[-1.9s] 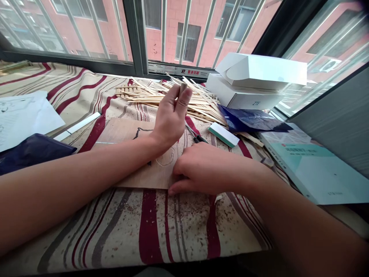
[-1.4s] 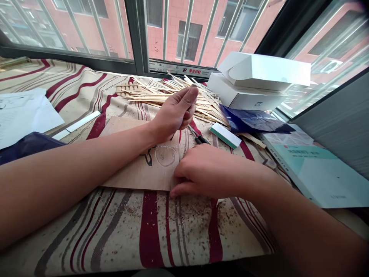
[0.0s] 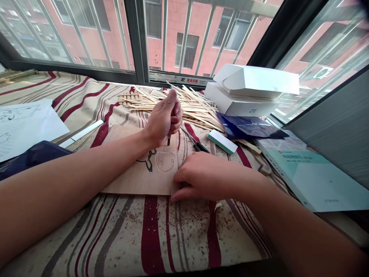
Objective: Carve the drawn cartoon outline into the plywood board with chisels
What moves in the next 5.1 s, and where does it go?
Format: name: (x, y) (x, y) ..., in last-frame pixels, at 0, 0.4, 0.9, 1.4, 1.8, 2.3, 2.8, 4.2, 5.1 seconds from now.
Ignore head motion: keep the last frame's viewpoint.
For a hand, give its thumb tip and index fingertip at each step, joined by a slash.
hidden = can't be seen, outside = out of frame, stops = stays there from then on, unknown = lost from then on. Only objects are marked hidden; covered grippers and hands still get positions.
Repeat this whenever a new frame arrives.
grey metal chisel: (171, 119) (183, 125) (182, 132) (173, 120) (176, 122) (181, 122) (174, 121) (175, 120) (162, 116)
left hand: (179, 82)/(174, 110) (204, 98)/(189, 117) (199, 100)/(186, 118) (184, 86)/(177, 110) (192, 85)/(181, 112) (190, 91)/(183, 111) (188, 90)/(179, 111) (194, 86)/(179, 113) (166, 88)/(164, 109)
right hand: (172, 200)/(188, 194) (171, 200)/(189, 194) (171, 195)/(187, 192) (172, 190)/(186, 187) (171, 190)/(185, 188) (171, 191)/(186, 188) (169, 193)/(185, 189) (170, 193)/(184, 189) (167, 192)/(184, 188)

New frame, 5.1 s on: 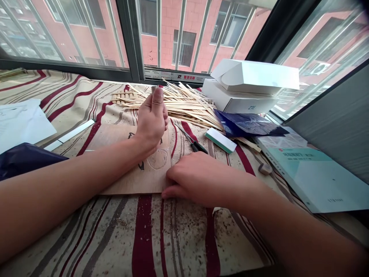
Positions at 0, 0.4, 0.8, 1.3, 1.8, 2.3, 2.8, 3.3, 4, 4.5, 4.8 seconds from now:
grey metal chisel: (156, 115) (167, 122) (160, 114) (161, 110) (169, 116) (165, 116) (170, 120) (157, 109) (165, 114) (160, 110) (172, 119)
plywood board with cartoon outline: (135, 169) (133, 164) (131, 160) stops
left hand: (159, 84)/(158, 108) (177, 81)/(168, 113) (159, 72)/(159, 106) (163, 74)/(161, 108) (179, 77)/(170, 109) (179, 77)/(168, 106) (186, 82)/(173, 111) (155, 68)/(157, 104) (172, 72)/(166, 108) (173, 72)/(165, 106) (192, 77)/(202, 93)
right hand: (161, 197)/(181, 191) (160, 202)/(180, 195) (164, 184)/(177, 181) (164, 185)/(177, 181) (164, 190)/(177, 186) (163, 190)/(178, 187) (160, 194)/(175, 191) (164, 186)/(175, 183) (164, 188)/(176, 186) (163, 178)/(180, 179) (169, 110)/(170, 113)

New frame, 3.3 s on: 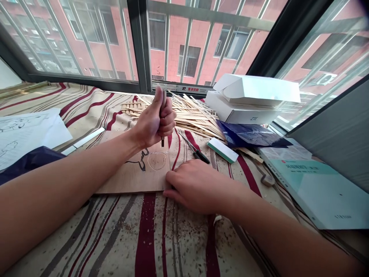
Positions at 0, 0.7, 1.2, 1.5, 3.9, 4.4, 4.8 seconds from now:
grey metal chisel: (163, 119) (171, 123) (167, 121) (176, 129) (167, 125) stops
left hand: (163, 84)/(163, 115) (178, 88)/(172, 118) (179, 89)/(171, 117) (195, 94)/(205, 107) (71, 111)/(73, 113) (137, 149)/(138, 134) (153, 148)/(147, 138)
right hand: (167, 191)/(178, 189) (168, 194)/(179, 193) (167, 184)/(182, 185) (174, 122)/(175, 123) (161, 114)/(165, 118) (162, 115)/(163, 116) (162, 117)/(163, 114)

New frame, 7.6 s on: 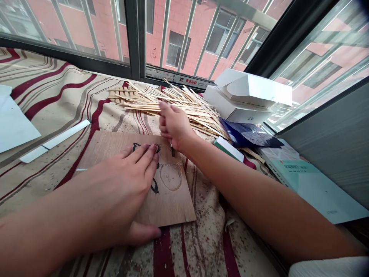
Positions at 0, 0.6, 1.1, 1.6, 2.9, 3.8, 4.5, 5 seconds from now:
grey metal chisel: (168, 130) (166, 134) (169, 127) (156, 132) (173, 131) (167, 130) stops
left hand: (157, 226)/(159, 161) (157, 221)/(158, 157) (158, 221)/(160, 158) (156, 225)/(158, 160) (154, 220)/(157, 158) (154, 219)/(157, 155) stops
right hand: (147, 92)/(161, 110) (144, 99)/(162, 118) (146, 82)/(165, 109) (123, 106)/(146, 119) (171, 91)/(177, 112) (151, 98)/(166, 116) (162, 99)/(171, 110) (151, 102)/(160, 111)

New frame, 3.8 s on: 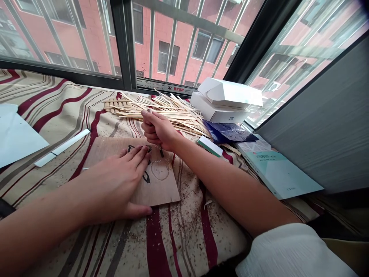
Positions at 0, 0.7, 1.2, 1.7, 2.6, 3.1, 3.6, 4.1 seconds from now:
grey metal chisel: (156, 133) (159, 132) (157, 132) (161, 127) (171, 117) (203, 151) hidden hidden
right hand: (140, 109)/(154, 122) (150, 108)/(158, 117) (141, 111)/(149, 119) unknown

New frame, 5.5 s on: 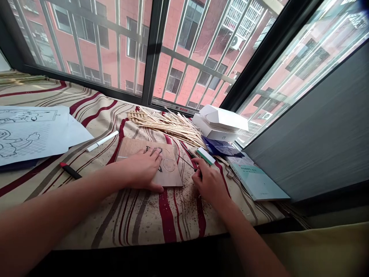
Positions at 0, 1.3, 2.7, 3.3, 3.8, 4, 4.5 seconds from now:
thin black-handled chisel: (194, 170) (174, 170) (175, 172) (178, 168) stops
right hand: (197, 171)/(191, 162) (181, 184)/(176, 168) (177, 184)/(175, 169) (178, 184)/(175, 168) (180, 184)/(176, 168) stops

